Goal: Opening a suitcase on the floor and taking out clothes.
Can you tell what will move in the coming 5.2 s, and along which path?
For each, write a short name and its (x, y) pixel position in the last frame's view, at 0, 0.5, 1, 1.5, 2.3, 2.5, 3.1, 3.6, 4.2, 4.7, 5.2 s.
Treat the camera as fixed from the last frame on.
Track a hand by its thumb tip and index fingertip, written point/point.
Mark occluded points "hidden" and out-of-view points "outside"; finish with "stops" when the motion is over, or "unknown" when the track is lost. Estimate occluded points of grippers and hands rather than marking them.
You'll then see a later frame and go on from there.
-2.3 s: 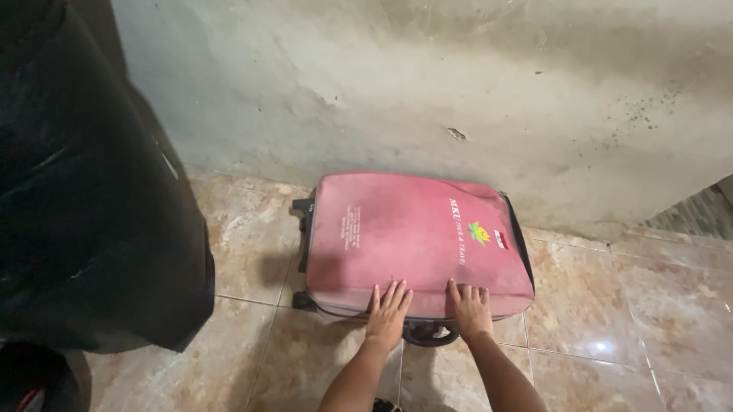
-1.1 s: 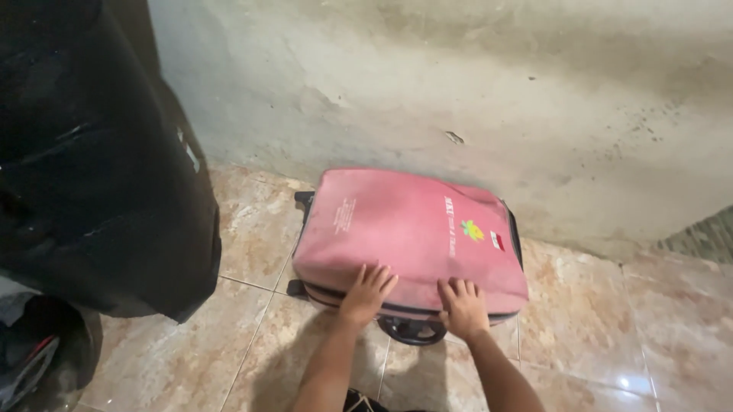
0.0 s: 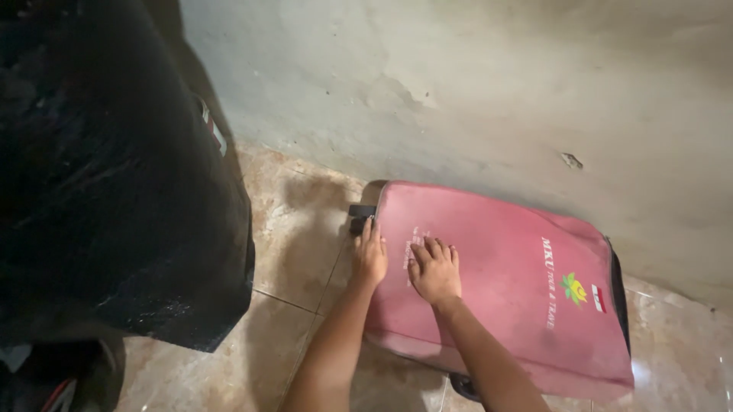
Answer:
pink wheeled suitcase: (495, 286) (495, 286) (489, 279) (488, 282) (485, 278) (485, 278) (486, 277) (484, 271) (481, 272) (486, 267) (484, 262)
left hand: (383, 240)/(377, 223) (373, 219)/(372, 209) (369, 221)/(373, 210) (370, 222)/(375, 210) (370, 214)/(372, 214) (376, 209)/(375, 211) (367, 216)/(366, 218) (368, 202)/(367, 205) (370, 202)/(370, 200) (364, 186)/(366, 183) (350, 198)/(355, 194)
right hand: (413, 262)/(415, 244) (410, 256)/(412, 237) (410, 256)/(412, 237) (409, 253)/(409, 235) (408, 253)/(408, 234) (408, 253)/(408, 235) (409, 253)/(409, 234) (414, 250)/(414, 232) (414, 252)/(414, 235) (390, 219)/(394, 198) (375, 208)/(380, 197)

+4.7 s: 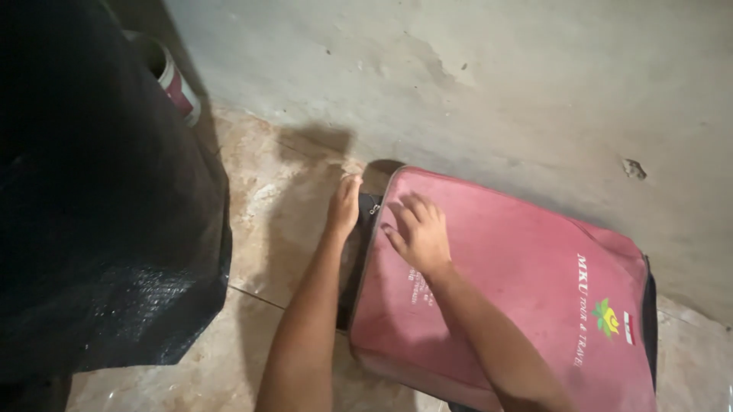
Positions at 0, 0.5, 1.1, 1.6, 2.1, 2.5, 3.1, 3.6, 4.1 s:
pink wheeled suitcase: (504, 300) (497, 287) (492, 283) (490, 276) (493, 275) (494, 280) (491, 277) (490, 272) (487, 265)
left hand: (358, 182)/(361, 178) (340, 197)/(347, 192) (356, 223)/(359, 214) (362, 220)/(367, 212) (366, 211)/(363, 206) (365, 221)/(369, 216) (370, 230)/(369, 232) stops
right hand: (388, 229)/(394, 204) (370, 210)/(376, 196) (367, 209)/(381, 194) (376, 203)/(379, 196) (368, 197)/(375, 196) (376, 201)/(379, 194) (373, 202)/(373, 194) (389, 177)/(381, 159) (417, 152)/(425, 149)

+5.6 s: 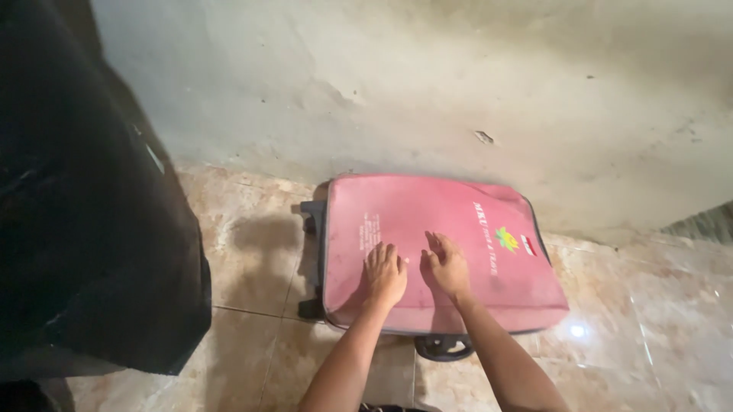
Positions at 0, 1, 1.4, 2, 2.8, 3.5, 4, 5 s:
pink wheeled suitcase: (433, 254) (441, 260) (434, 258) (438, 267) (447, 322) (450, 296) (452, 240) (435, 233)
left hand: (406, 259)/(394, 244) (407, 312)/(419, 279) (409, 310)/(424, 282) (406, 319)/(424, 290) (424, 339)/(453, 318) (426, 221)/(456, 205) (426, 150)/(447, 107) (422, 134)/(426, 85)
right hand: (431, 252)/(436, 234) (461, 338)/(465, 291) (468, 314)/(459, 286) (478, 315)/(465, 297) (536, 332)/(513, 303) (522, 238)/(530, 211) (522, 163)/(526, 122) (482, 145)/(496, 93)

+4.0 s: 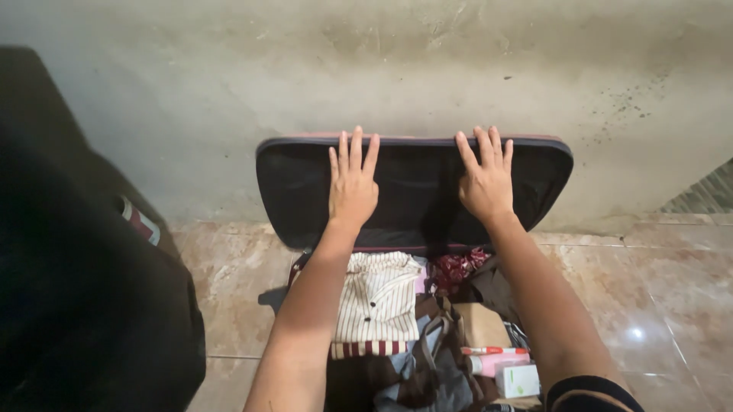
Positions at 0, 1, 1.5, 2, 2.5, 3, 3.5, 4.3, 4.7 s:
left hand: (369, 179)/(376, 135) (372, 160)/(367, 112) (388, 176)/(378, 130) (400, 257)/(383, 218) (393, 298)/(372, 262) (386, 358)/(364, 322) outside/(380, 395) outside/(379, 404) outside/(370, 384)
right hand: (468, 175)/(460, 135) (435, 160)/(438, 108) (444, 168)/(451, 118) (442, 246)/(452, 206) (449, 288)/(460, 251) (451, 346)/(460, 306) (466, 406)/(474, 363) outside outside/(487, 405)

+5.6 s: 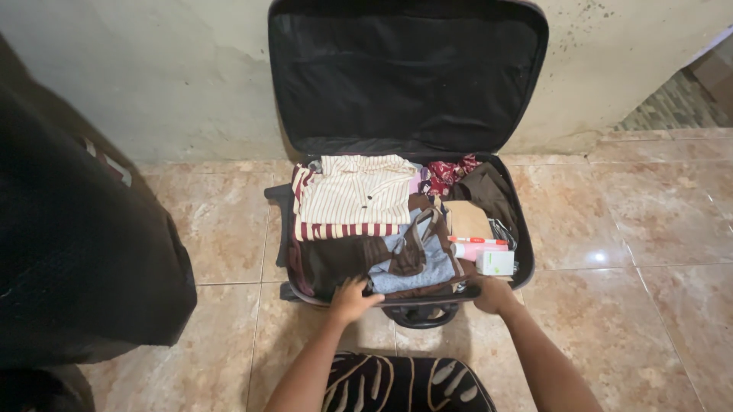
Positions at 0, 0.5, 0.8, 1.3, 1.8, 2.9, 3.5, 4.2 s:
left hand: (382, 301)/(368, 279) (406, 280)/(392, 263) (405, 296)/(394, 279) (405, 291)/(397, 276) (404, 294)/(398, 278) (349, 230)/(339, 223) (329, 219)/(328, 220) (331, 217)/(324, 220)
right hand: (475, 294)/(468, 285) (440, 268)/(437, 256) (432, 286)/(433, 270) (434, 284)/(434, 266) (420, 284)/(425, 263) (382, 213)/(399, 208) (401, 203)/(406, 196) (408, 215)/(412, 210)

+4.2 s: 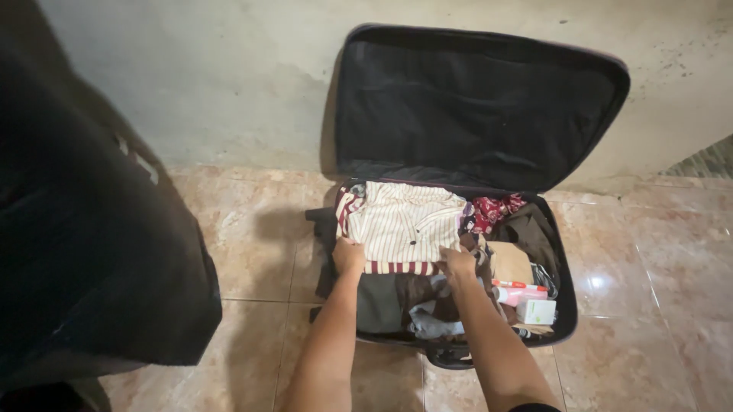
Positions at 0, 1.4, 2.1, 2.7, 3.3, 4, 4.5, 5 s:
cream pinstriped buttoned shirt: (404, 223) (411, 257) (486, 321) (601, 389) (592, 385) (561, 368) (581, 380) (581, 380)
left hand: (363, 242)/(354, 243) (372, 276)/(352, 245) (447, 330)/(457, 294) (578, 388)/(593, 356) (582, 392)/(586, 367) (529, 404)/(506, 372) (542, 369)/(526, 343) (446, 320)/(431, 301)
right hand: (442, 248)/(446, 241) (456, 285)/(456, 262) (554, 361)/(543, 341) outside outside/(664, 399) outside/(630, 408) (595, 372)/(590, 356) (502, 316)/(497, 305)

